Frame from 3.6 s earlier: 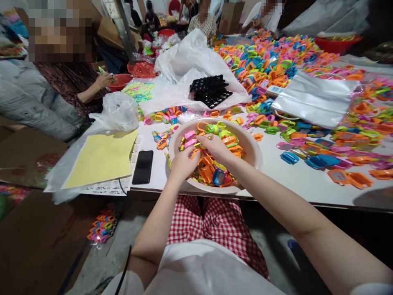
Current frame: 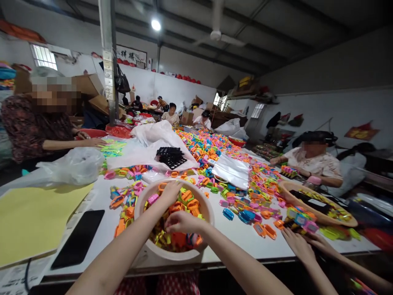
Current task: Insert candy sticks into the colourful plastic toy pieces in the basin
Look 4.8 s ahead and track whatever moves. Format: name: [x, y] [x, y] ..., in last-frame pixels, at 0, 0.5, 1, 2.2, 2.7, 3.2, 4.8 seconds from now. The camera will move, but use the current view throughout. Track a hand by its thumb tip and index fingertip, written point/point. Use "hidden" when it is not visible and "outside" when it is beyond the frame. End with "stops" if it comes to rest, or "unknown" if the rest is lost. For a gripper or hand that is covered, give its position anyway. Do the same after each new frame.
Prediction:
green plastic toy piece: hidden [171, 183] [167, 177] [167, 195] hidden hidden hidden
yellow candy stick: hidden [182, 184] [181, 182] [174, 188] [174, 187] [173, 187] hidden
left hand: [176, 193]/[183, 186] [173, 183]/[172, 178] [172, 176]/[170, 174] [174, 197]/[173, 196] unknown
right hand: [168, 233]/[166, 230] [181, 173]/[180, 180] [179, 177]/[179, 179] [170, 194]/[166, 184] [173, 188]/[170, 180] [167, 190]/[167, 189] unknown

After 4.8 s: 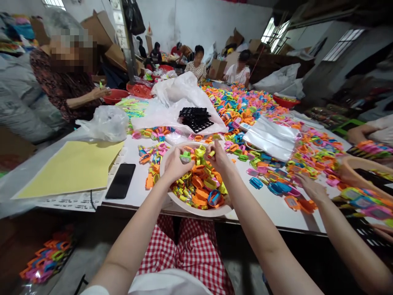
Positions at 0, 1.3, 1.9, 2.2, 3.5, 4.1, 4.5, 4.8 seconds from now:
green plastic toy piece: hidden [173, 158] [179, 164] [178, 164] [180, 166] [149, 172] [145, 176] [141, 180]
yellow candy stick: hidden [183, 158] [193, 157] [191, 159] [193, 160] [168, 165] [156, 168] [146, 170]

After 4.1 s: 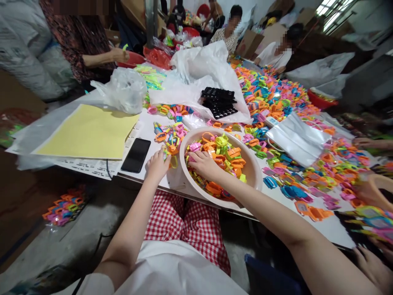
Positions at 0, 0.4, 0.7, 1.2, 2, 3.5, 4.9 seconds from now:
green plastic toy piece: [165, 152] [159, 155] [155, 158] stops
pink plastic toy piece: [195, 148] [195, 148] [197, 151] [201, 155] [202, 157] [201, 156] [163, 162]
yellow candy stick: [187, 149] [172, 150] [161, 150] stops
yellow candy stick: hidden hidden hidden [223, 144] [213, 148] [211, 148] hidden
left hand: [169, 155]/[162, 147] [168, 151]/[163, 143] [200, 147]/[199, 143] [211, 155]/[200, 151] [207, 159]/[203, 155] [208, 156]/[204, 156] [202, 166]/[203, 164]
right hand: [193, 167]/[189, 166] [202, 156]/[200, 155] [211, 141]/[211, 137] [217, 147]/[217, 144] [213, 148]/[207, 141] [213, 152]/[211, 138] [206, 172]/[202, 173]

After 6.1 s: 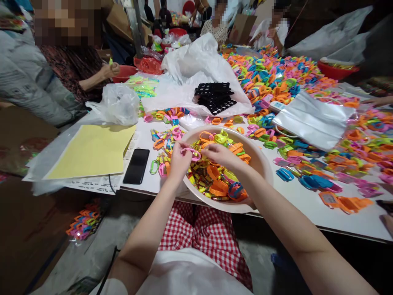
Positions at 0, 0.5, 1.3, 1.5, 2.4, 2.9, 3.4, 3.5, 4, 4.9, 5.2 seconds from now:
pink plastic toy piece: [193, 154] [197, 152] [197, 155] [195, 156] [157, 154] hidden hidden hidden hidden hidden hidden
yellow candy stick: hidden [212, 142] [208, 145] [207, 148] [161, 145] hidden hidden hidden hidden hidden hidden
yellow candy stick: hidden hidden hidden hidden hidden hidden hidden hidden [219, 140] [212, 145] [213, 141]
left hand: [190, 152]/[189, 148] [203, 153]/[201, 149] [207, 155]/[199, 157] [206, 156]/[196, 158] [165, 152]/[160, 146] [170, 159]/[169, 149] [206, 153]/[212, 155] [206, 157]/[208, 159] [203, 144]/[197, 143] [194, 139]/[196, 142] [202, 145]/[196, 144]
right hand: [200, 153]/[203, 156] [204, 144]/[206, 145] [201, 144]/[207, 147] [200, 149]/[206, 149] [190, 170]/[193, 172] [190, 173]/[185, 173] [197, 177]/[189, 179] [201, 178]/[196, 179] [218, 146]/[215, 134] [210, 132]/[207, 139] [212, 137]/[217, 142]

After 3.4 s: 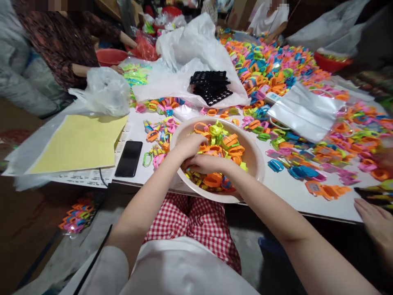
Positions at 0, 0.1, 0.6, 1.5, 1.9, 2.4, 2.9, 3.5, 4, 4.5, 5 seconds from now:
yellow candy stick: hidden hidden [214, 131] [206, 137] [208, 132] [211, 131] [211, 134] [211, 138] hidden hidden hidden
left hand: [201, 145]/[207, 147] [200, 149]/[202, 151] [197, 136]/[192, 135] [188, 130]/[191, 133] [196, 136]/[190, 135] [204, 146]/[199, 142] [206, 147]/[201, 144] [203, 147]/[198, 145] [191, 135]/[187, 133] [166, 145]/[163, 137] [197, 152]/[203, 150]
right hand: [191, 169]/[184, 171] [195, 170]/[190, 172] [213, 137]/[209, 125] [205, 122]/[202, 130] [207, 128]/[212, 133] [200, 130]/[207, 135] [197, 131]/[199, 136] [200, 132]/[209, 144] [191, 142]/[200, 150] [185, 162]/[188, 160] [205, 134]/[202, 131]

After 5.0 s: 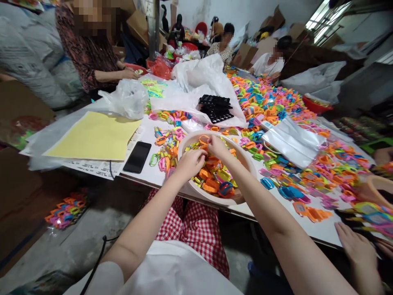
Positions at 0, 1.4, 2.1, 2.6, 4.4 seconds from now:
orange plastic toy piece: hidden [199, 156] [201, 157] [202, 159] [160, 138]
left hand: [203, 156]/[207, 156] [198, 156]/[199, 153] [202, 159]/[201, 157] [202, 159]/[200, 157] [166, 139]/[162, 136]
right hand: [209, 144]/[207, 141] [207, 145]/[210, 148] [206, 144]/[211, 153] [206, 142]/[213, 153] unknown

